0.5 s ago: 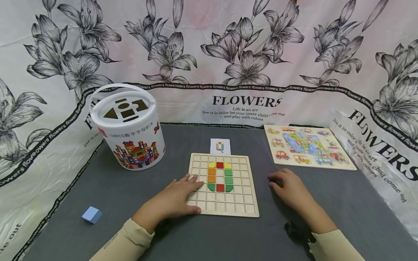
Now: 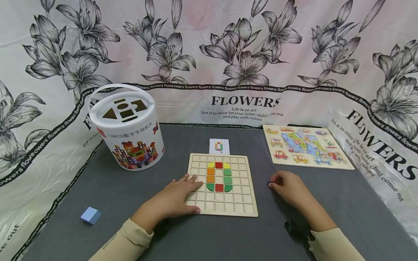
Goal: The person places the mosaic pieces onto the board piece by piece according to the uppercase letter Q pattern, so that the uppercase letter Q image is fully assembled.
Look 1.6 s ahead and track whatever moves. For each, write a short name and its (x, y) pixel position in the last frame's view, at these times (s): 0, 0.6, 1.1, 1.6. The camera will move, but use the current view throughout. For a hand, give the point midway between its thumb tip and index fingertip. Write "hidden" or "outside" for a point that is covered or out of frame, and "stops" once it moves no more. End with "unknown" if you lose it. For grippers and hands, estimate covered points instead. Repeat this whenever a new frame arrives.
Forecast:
small blue mosaic piece: (269, 183) (247, 190) (227, 196) hidden
right hand: (271, 184) (231, 196) (231, 198) unknown

